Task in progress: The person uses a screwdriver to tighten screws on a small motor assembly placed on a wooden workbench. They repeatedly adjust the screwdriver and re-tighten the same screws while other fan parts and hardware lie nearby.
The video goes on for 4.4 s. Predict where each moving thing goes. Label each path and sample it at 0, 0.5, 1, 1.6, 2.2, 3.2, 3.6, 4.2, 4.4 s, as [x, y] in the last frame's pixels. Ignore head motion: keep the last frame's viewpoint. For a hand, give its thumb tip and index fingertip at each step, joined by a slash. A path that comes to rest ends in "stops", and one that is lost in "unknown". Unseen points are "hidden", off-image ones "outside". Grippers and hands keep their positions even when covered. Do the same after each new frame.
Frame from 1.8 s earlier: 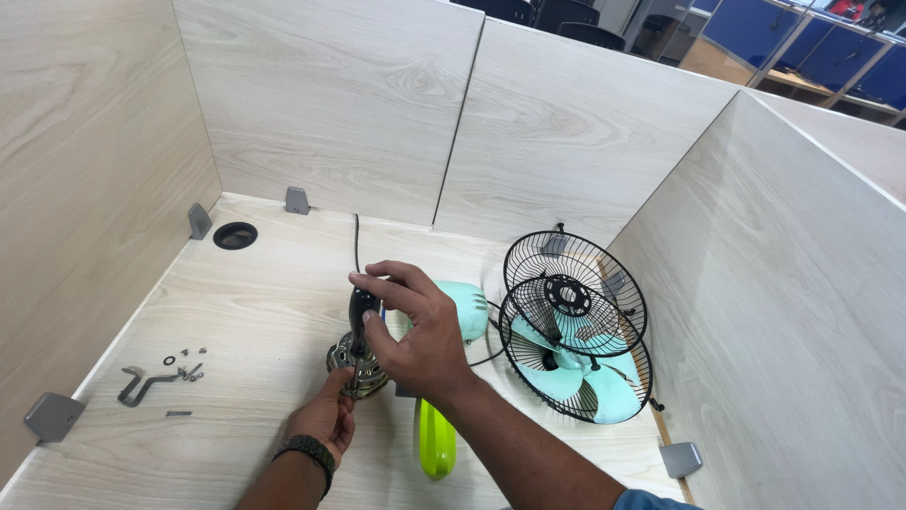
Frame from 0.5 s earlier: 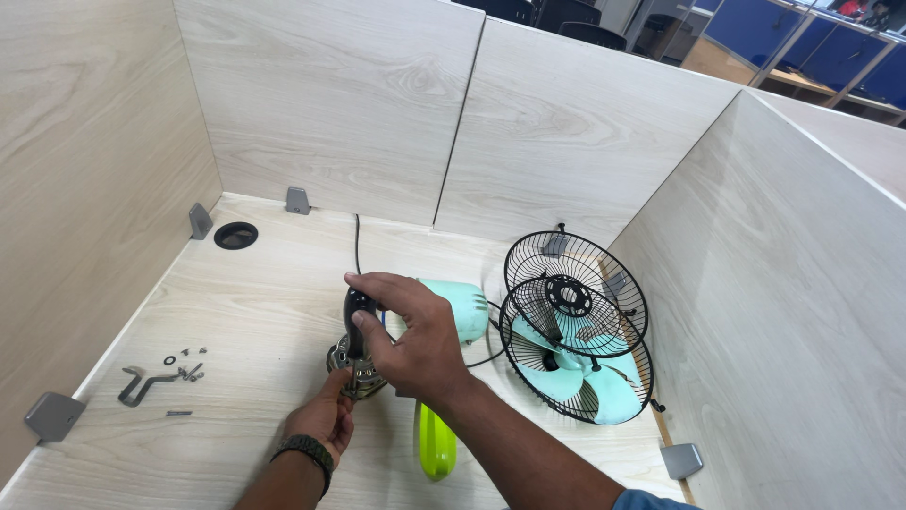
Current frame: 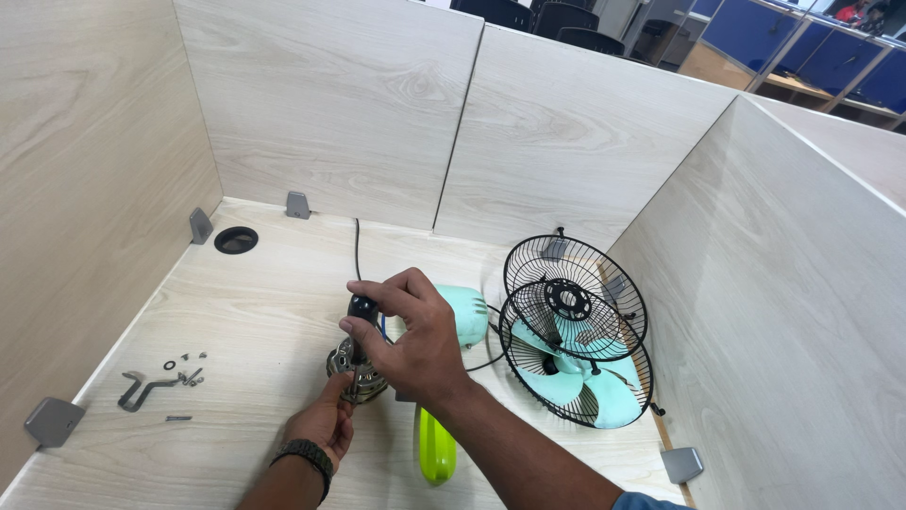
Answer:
black-handled screwdriver: [361, 320] [363, 319] [369, 315] [373, 319] [377, 317] [384, 311] [378, 314] stops
left hand: [352, 370]/[345, 398] [353, 371]/[344, 399] [354, 371]/[347, 399] [365, 370]/[358, 395] stops
right hand: [349, 329]/[351, 293] [351, 325]/[353, 290] [363, 324]/[357, 283] [373, 322]/[361, 281] [360, 331]/[363, 291] [377, 314]/[369, 276] [365, 317]/[360, 281] [361, 323]/[362, 289] [367, 322]/[356, 280]

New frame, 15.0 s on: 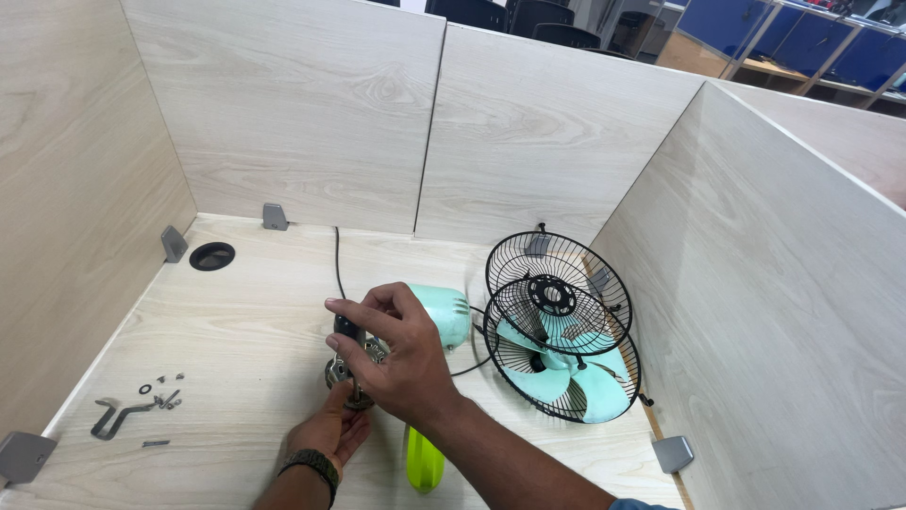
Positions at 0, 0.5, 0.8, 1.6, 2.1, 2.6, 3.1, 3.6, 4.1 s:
black-handled screwdriver: [348, 329] [346, 327] [342, 329] [338, 333] [342, 333] [334, 335] [330, 341] [329, 343] [339, 328]
right hand: [334, 348]/[332, 308] [340, 340]/[328, 299] [330, 347]/[325, 309] [326, 343]/[322, 316] [332, 343]/[329, 318] [327, 344]/[318, 317] [323, 354]/[312, 324] [329, 363]/[318, 328] [326, 346]/[330, 307]

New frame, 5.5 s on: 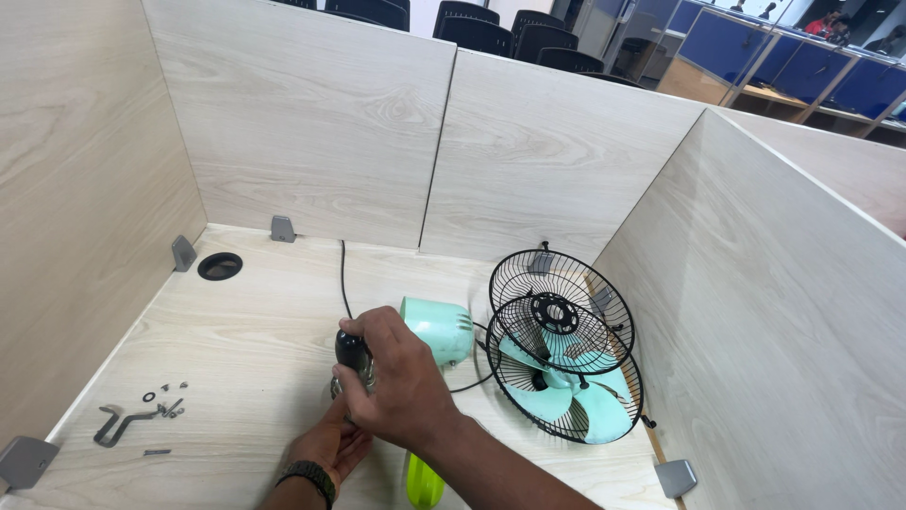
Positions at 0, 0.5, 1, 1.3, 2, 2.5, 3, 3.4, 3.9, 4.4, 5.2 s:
black-handled screwdriver: [351, 351] [344, 362] [353, 367] [345, 368] [371, 348] [367, 353] [374, 362] [377, 367] [407, 361] [308, 438] [211, 416]
round metal fan motor: [355, 385] [355, 391] [348, 392] [347, 390] [360, 387] [366, 389] [367, 389] [365, 391] [362, 392] [385, 395] [385, 395]
left hand: [350, 388]/[359, 420] [356, 395]/[363, 415] [350, 394]/[359, 410] [353, 391]/[361, 414] [360, 392]/[363, 407] [366, 391]/[363, 410] [365, 388]/[346, 398] [367, 389]/[349, 400] [365, 387]/[369, 410] [309, 415]/[314, 418] [182, 435]/[181, 414]
right hand: [341, 373]/[350, 328] [340, 388]/[323, 345] [338, 389]/[342, 341] [336, 395]/[313, 353] [360, 372]/[356, 335] [370, 376]/[360, 342] [376, 385]/[370, 347] [381, 384]/[374, 346] [398, 369]/[423, 322] [348, 439]/[370, 416] [278, 460]/[288, 434]

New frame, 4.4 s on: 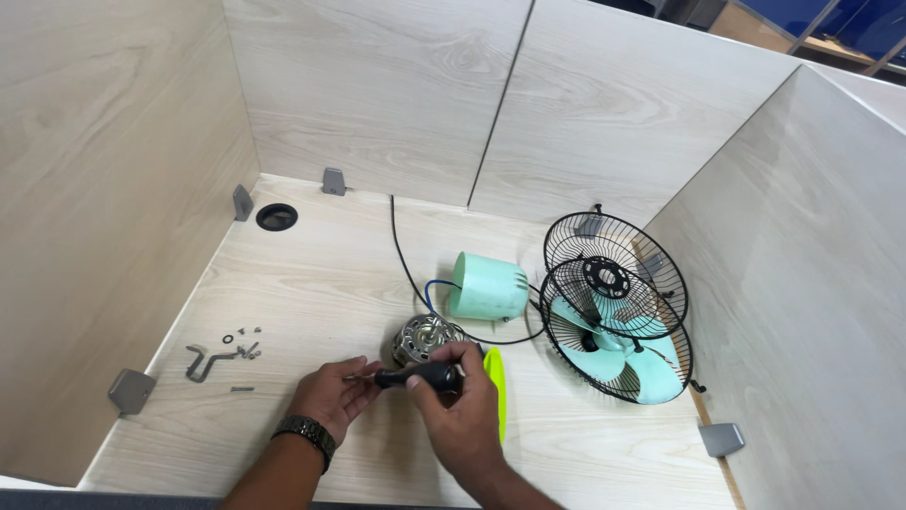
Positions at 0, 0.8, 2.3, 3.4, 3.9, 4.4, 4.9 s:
black-handled screwdriver: [411, 377] [295, 352] [372, 356] stops
small metal screw: [354, 377] hidden [270, 356] stops
left hand: [361, 358]/[364, 362] [243, 370]/[240, 351] [425, 374]/[408, 334] [433, 359]/[398, 337] [427, 359]/[389, 358] stops
right hand: [413, 382]/[434, 362] [338, 398]/[346, 374] [435, 394]/[432, 379] [468, 361]/[463, 352] [442, 384]/[438, 378] [441, 384]/[440, 377] [439, 397]/[433, 386]

